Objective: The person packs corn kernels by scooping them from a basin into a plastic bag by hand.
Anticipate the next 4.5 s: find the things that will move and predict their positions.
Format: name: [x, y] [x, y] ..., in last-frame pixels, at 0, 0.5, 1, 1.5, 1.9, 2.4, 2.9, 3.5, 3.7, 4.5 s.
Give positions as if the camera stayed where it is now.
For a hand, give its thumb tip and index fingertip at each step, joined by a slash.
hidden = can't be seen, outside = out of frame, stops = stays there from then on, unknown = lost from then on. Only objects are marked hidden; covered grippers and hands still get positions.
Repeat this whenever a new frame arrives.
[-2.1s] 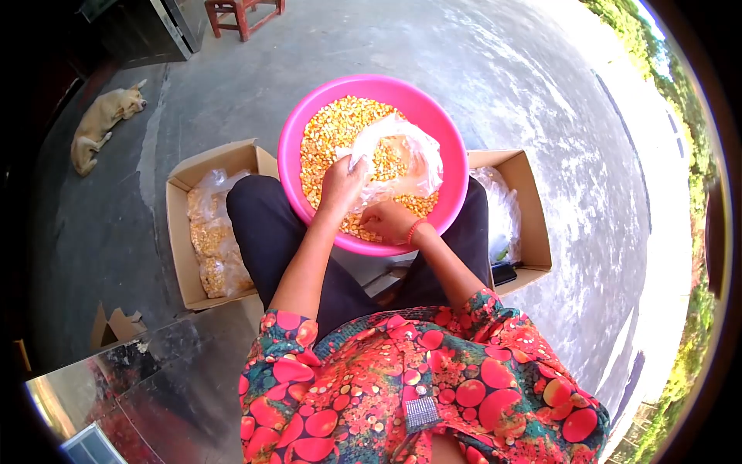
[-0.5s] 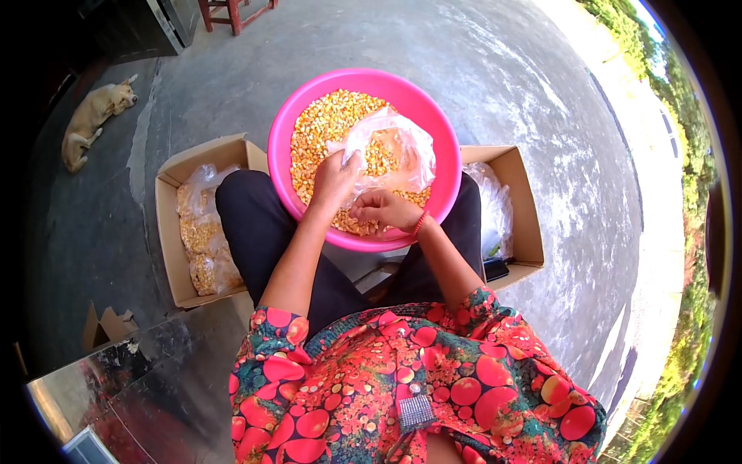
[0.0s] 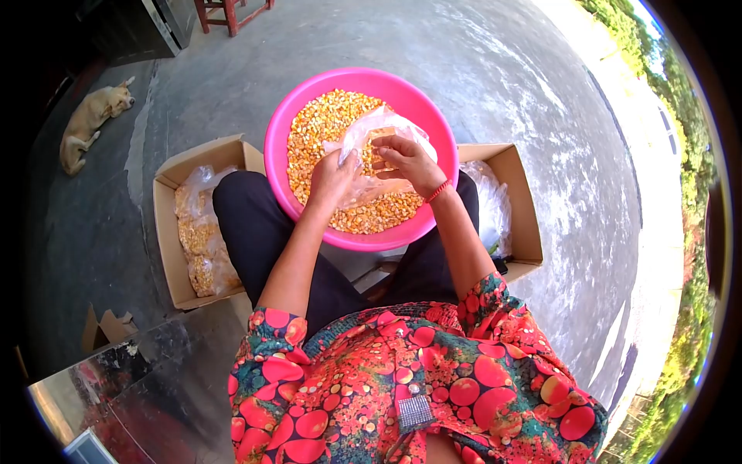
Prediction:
left hand: [356, 152]/[355, 156] [356, 151]/[354, 158] [356, 152]/[353, 156] [356, 152]/[354, 154] [357, 152]/[355, 156] [357, 151]/[356, 156] [352, 148]/[350, 154] [336, 135]/[344, 134] [336, 138]/[342, 136] [317, 137]/[330, 134]
right hand: [381, 148]/[374, 147] [353, 222]/[357, 218] [364, 215]/[362, 220] [384, 157]/[373, 150] [372, 208]/[371, 205] [361, 214]/[358, 216] [377, 158]/[374, 145] [342, 221]/[344, 220] [357, 219]/[355, 217] [374, 206]/[378, 186]

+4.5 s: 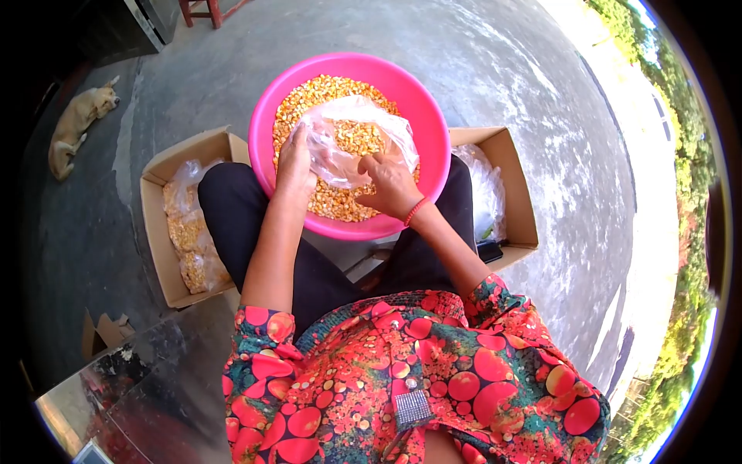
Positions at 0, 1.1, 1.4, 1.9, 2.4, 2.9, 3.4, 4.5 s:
left hand: [302, 124]/[316, 121] [330, 128]/[331, 129] [330, 129]/[328, 125] [331, 131]/[330, 127] [335, 134]/[331, 129] stops
right hand: [364, 193]/[367, 173] [349, 203]/[349, 200] [372, 194]/[373, 205] [374, 135]/[368, 134] [345, 214]/[340, 207] [372, 193]/[371, 205] [369, 167]/[361, 169] [374, 173]/[370, 181]

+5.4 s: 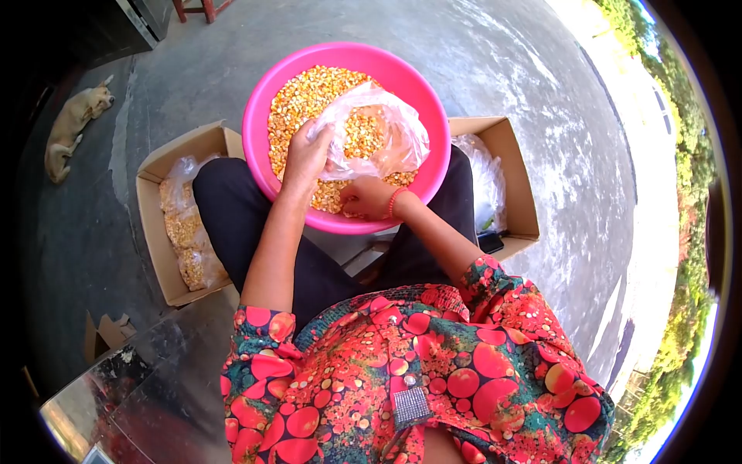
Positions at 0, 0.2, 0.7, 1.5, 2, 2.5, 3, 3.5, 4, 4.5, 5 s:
left hand: [333, 125]/[329, 122] [333, 125]/[329, 122] [334, 126]/[334, 122] [333, 124]/[333, 124] [331, 124]/[335, 123] [317, 119]/[319, 115] [329, 122]/[330, 119] [336, 123]/[337, 122] [347, 132]/[339, 124] stops
right hand: [346, 210]/[345, 206] [357, 200]/[354, 207] [377, 127]/[372, 125] [353, 204]/[353, 206] [375, 136]/[367, 125] [415, 130]/[414, 123] [350, 214]/[338, 214] [352, 196]/[352, 200] [388, 134]/[382, 142] [366, 190]/[363, 183] [368, 194]/[365, 202]

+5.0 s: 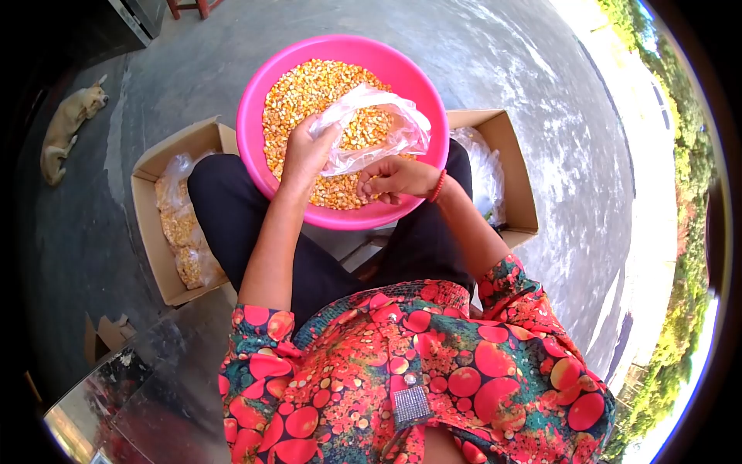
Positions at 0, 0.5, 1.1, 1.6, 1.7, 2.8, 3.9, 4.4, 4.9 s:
clear plastic bag: [369, 128] [366, 124] [369, 129] [362, 130] [361, 130] [370, 130] [368, 115] [383, 117] [349, 158]
left hand: [340, 123]/[336, 121] [340, 126]/[336, 119] [342, 124]/[337, 120] [340, 126]/[336, 120] [340, 125]/[332, 117] [340, 126]/[332, 119] [295, 91]/[289, 74] [381, 141]/[344, 62] [345, 130]/[350, 144]
right hand: [365, 189]/[362, 197] [376, 169]/[370, 173] [346, 198]/[344, 196] [382, 126]/[373, 127] [382, 121]/[375, 118] [346, 196]/[344, 204] [434, 65]/[420, 66] [389, 106]/[389, 101] [272, 201]/[275, 159]

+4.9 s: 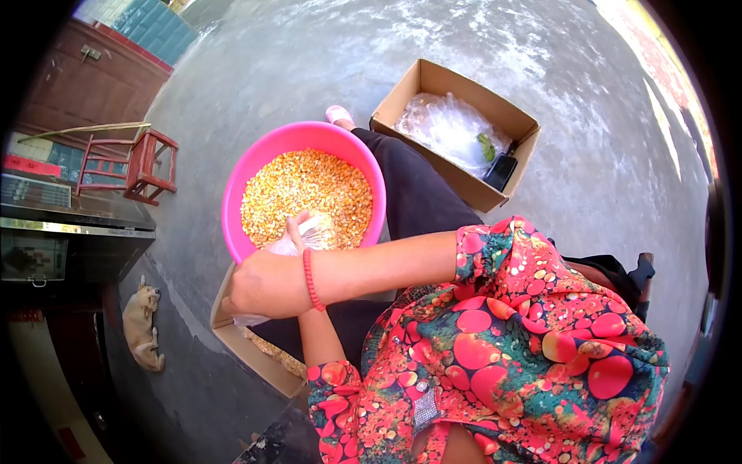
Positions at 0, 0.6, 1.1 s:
clear plastic bag: [297, 241] [269, 252] [259, 256]
left hand: [292, 218]/[311, 218] [255, 217]/[272, 207] [229, 224]/[249, 222]
right hand: [250, 314]/[237, 292] [298, 191]/[286, 210] [295, 211]/[277, 235]

